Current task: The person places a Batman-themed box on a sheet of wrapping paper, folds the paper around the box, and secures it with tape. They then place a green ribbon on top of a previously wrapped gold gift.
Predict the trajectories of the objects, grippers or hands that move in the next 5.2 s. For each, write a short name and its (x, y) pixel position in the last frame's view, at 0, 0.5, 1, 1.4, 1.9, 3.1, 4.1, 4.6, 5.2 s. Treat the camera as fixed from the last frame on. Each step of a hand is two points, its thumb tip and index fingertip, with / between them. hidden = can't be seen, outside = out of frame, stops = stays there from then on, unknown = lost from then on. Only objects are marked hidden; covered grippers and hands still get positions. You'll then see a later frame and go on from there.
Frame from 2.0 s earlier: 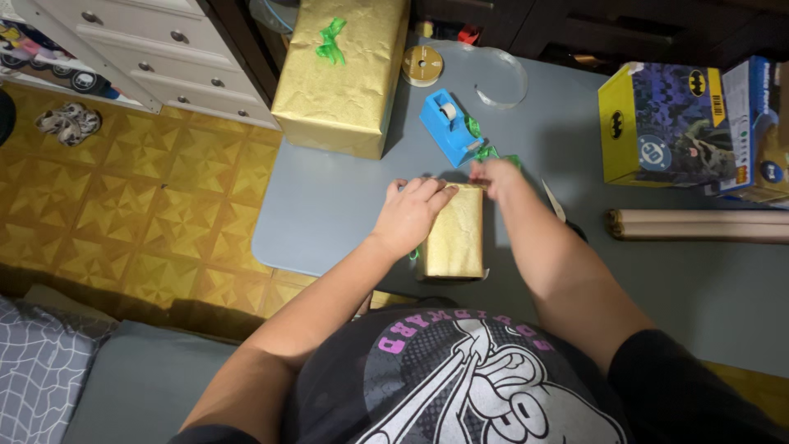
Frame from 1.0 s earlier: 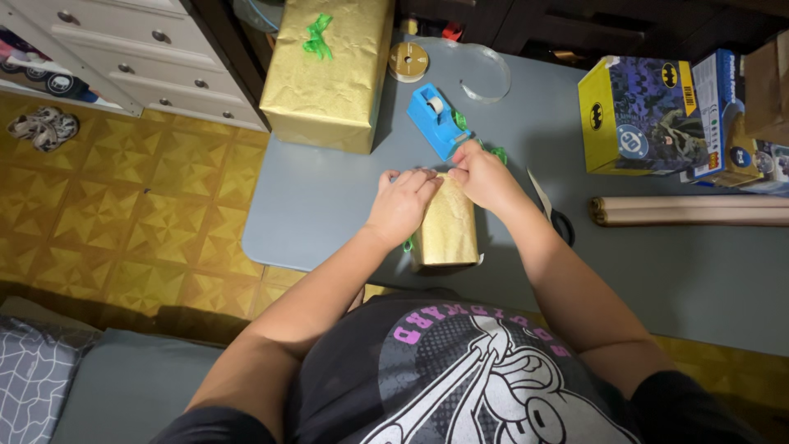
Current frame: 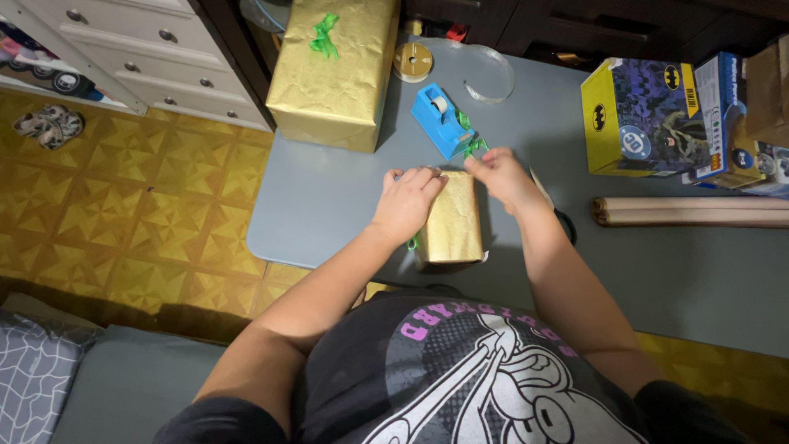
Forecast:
small gold-wrapped gift with green bow: (452, 218) (447, 222) (432, 177) (423, 187) (428, 186) (419, 184) (341, 188) (337, 178) (324, 169)
left hand: (429, 194)/(443, 182) (411, 176)/(419, 174) (446, 245)/(425, 181) (441, 251)/(443, 209) (435, 239)/(441, 212) (341, 153)/(357, 153) (248, 166)/(281, 170) (295, 198)/(298, 188) (280, 178)/(289, 170)
right hand: (469, 160)/(482, 158) (487, 164)/(461, 179) (479, 185)/(474, 165) (495, 196)/(488, 188) (470, 210)/(469, 202) (446, 222)/(465, 147) (386, 151)/(385, 164) (397, 178)/(374, 183) (377, 171)/(362, 175)

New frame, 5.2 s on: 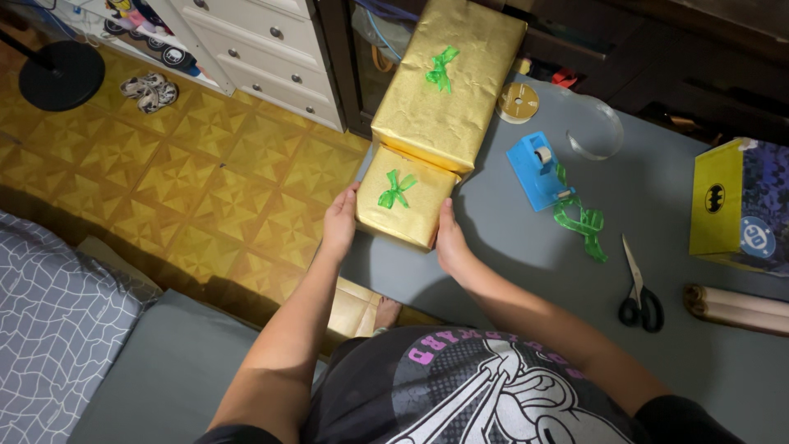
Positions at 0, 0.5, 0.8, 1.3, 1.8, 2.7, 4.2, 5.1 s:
blue tape dispenser: (540, 171) (540, 171) (540, 171) (540, 171) (540, 171) (561, 177) (685, 147) (685, 147)
loose green ribbon: (581, 222) (581, 222) (581, 222) (581, 222) (581, 222) (581, 222) (594, 215) (570, 125)
left hand: (351, 192)/(359, 185) (346, 190)/(356, 185) (334, 191)/(330, 178) (548, 273)/(556, 247) (611, 280)/(609, 255) (530, 212)/(525, 181) (589, 236)/(584, 186) (569, 203)/(560, 180)
right hand: (447, 203)/(427, 202) (445, 199)/(435, 192) (468, 210)/(463, 208) (575, 258)/(567, 237) (630, 278)/(627, 261) (545, 224)/(571, 190) (611, 217)/(645, 202) (589, 217)/(588, 210)

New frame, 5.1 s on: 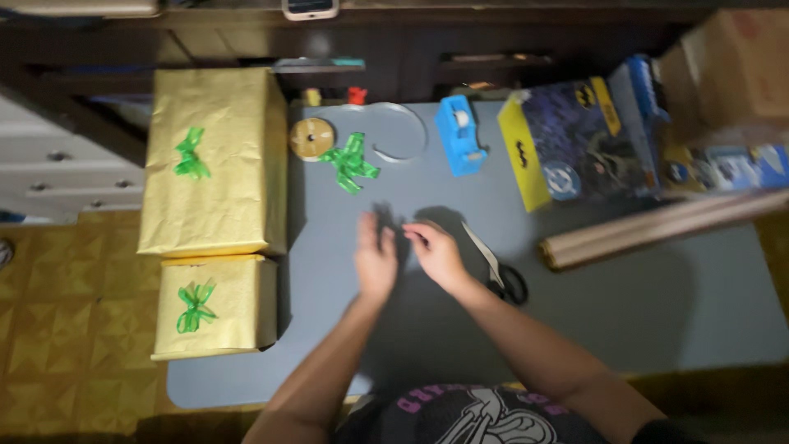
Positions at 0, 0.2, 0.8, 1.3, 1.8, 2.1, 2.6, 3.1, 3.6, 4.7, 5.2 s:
gold wrapping paper sheet with white back: (666, 233) (666, 233) (705, 243) (704, 242) (702, 247) (690, 251) (689, 267) (698, 272) (683, 259) (471, 277) (464, 272)
rolled wrapping paper: (666, 223) (666, 223) (666, 223) (684, 225) (687, 222) (672, 214) (676, 225) (679, 236) (683, 249) stops
left hand: (387, 230)/(371, 212) (475, 273)/(466, 248) (558, 248)/(567, 238) (557, 270)/(564, 251) (585, 266)/(580, 254) (570, 248)/(555, 245) (557, 246)/(562, 216) (607, 209)/(602, 204) (497, 166)/(523, 163) (334, 303)/(312, 281) (380, 285)/(350, 261)
right hand: (413, 235)/(408, 228) (494, 248)/(492, 243) (576, 263)/(582, 248) (586, 252)/(580, 250) (620, 249)/(613, 244) (669, 259)/(667, 256) (645, 296)/(645, 291) (656, 291)/(679, 314) (646, 290)/(648, 300) (519, 250)/(525, 245) (522, 253)/(523, 251)

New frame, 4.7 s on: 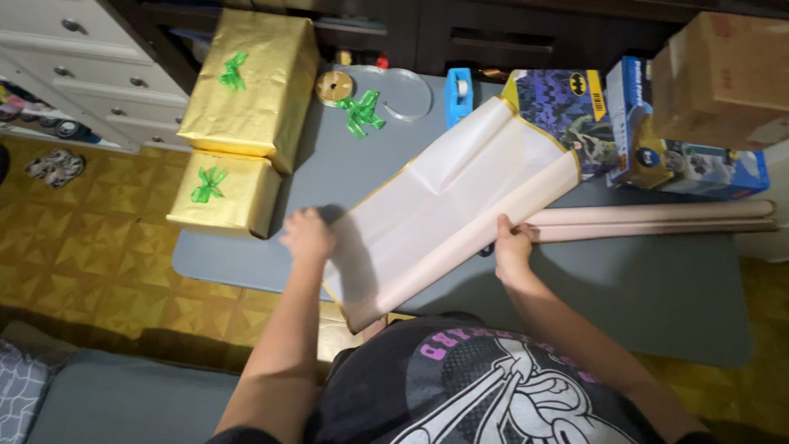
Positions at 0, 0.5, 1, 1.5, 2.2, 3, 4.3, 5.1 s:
gold wrapping paper sheet with white back: (444, 212) (442, 213) (416, 206) (364, 179) (425, 185) (465, 182) (376, 192) (402, 186)
left hand: (327, 236)/(312, 213) (372, 231)/(349, 205) (368, 223)/(360, 216) (321, 221)/(324, 230) (442, 239)/(445, 216) (377, 200)/(366, 199) (330, 231)/(289, 209) (434, 228)/(430, 204)
right hand: (503, 217)/(511, 218) (505, 221)/(508, 221) (469, 182)/(473, 176) (438, 190)/(441, 180) (439, 174)/(475, 150) (518, 213)/(528, 178) (448, 218)/(464, 207) (537, 158)/(520, 174)

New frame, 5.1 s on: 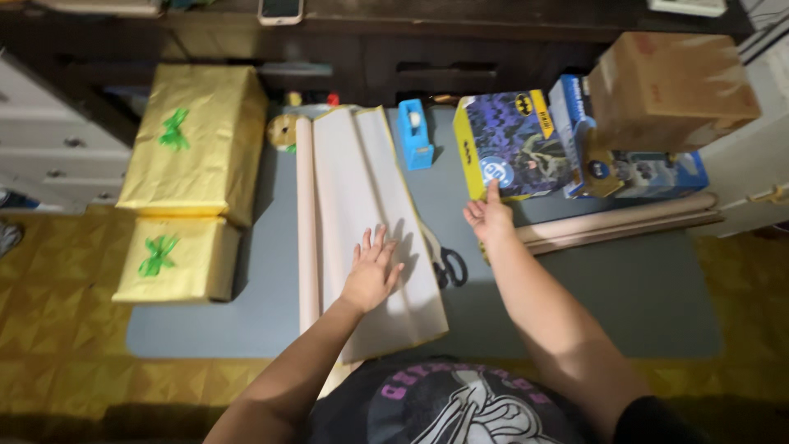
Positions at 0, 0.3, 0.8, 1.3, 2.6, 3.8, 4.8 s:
gold wrapping paper sheet with white back: (364, 228) (360, 229) (356, 233) (356, 233) (334, 241) (352, 284) (371, 281)
Batman box: (512, 146) (516, 139) (522, 186) (489, 211) (402, 225) (332, 227) (350, 224)
black-handled scissors: (441, 255) (441, 255) (441, 255) (441, 255) (441, 255) (441, 255) (494, 266)
left hand: (401, 267)/(394, 242) (427, 253)/(423, 231) (456, 208)/(419, 211) (441, 254)/(428, 224) (266, 283)/(256, 280) (257, 280)/(240, 271) (351, 257)/(324, 234)
right hand: (494, 180)/(481, 196) (483, 185)/(473, 193) (473, 231)/(464, 239) (487, 257)/(469, 248) (458, 255)/(440, 250) (403, 220)/(398, 230) (478, 265)/(490, 251)

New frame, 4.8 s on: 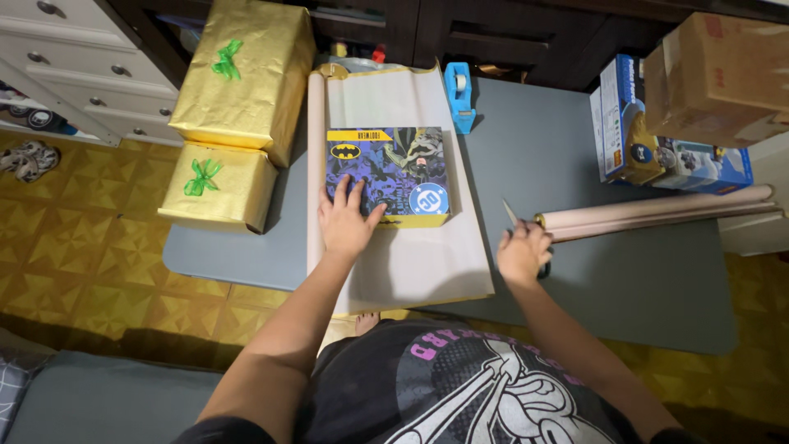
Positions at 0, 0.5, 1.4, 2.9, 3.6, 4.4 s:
gold wrapping paper sheet with white back: (401, 234) (410, 248) (378, 246) (358, 238) (354, 237) (368, 240)
Batman box: (387, 175) (404, 187) (393, 177) (382, 175) (384, 173) (383, 167)
left hand: (384, 208)/(360, 182) (384, 236)/(348, 201) (288, 263)/(297, 238) (245, 233)/(245, 239) (351, 255)/(317, 224) (369, 271)/(320, 225)
right hand: (504, 235)/(517, 223) (482, 241)/(496, 224) (466, 250)/(462, 239) (422, 192)/(441, 167) (436, 185)/(435, 182) (411, 192)/(424, 159)

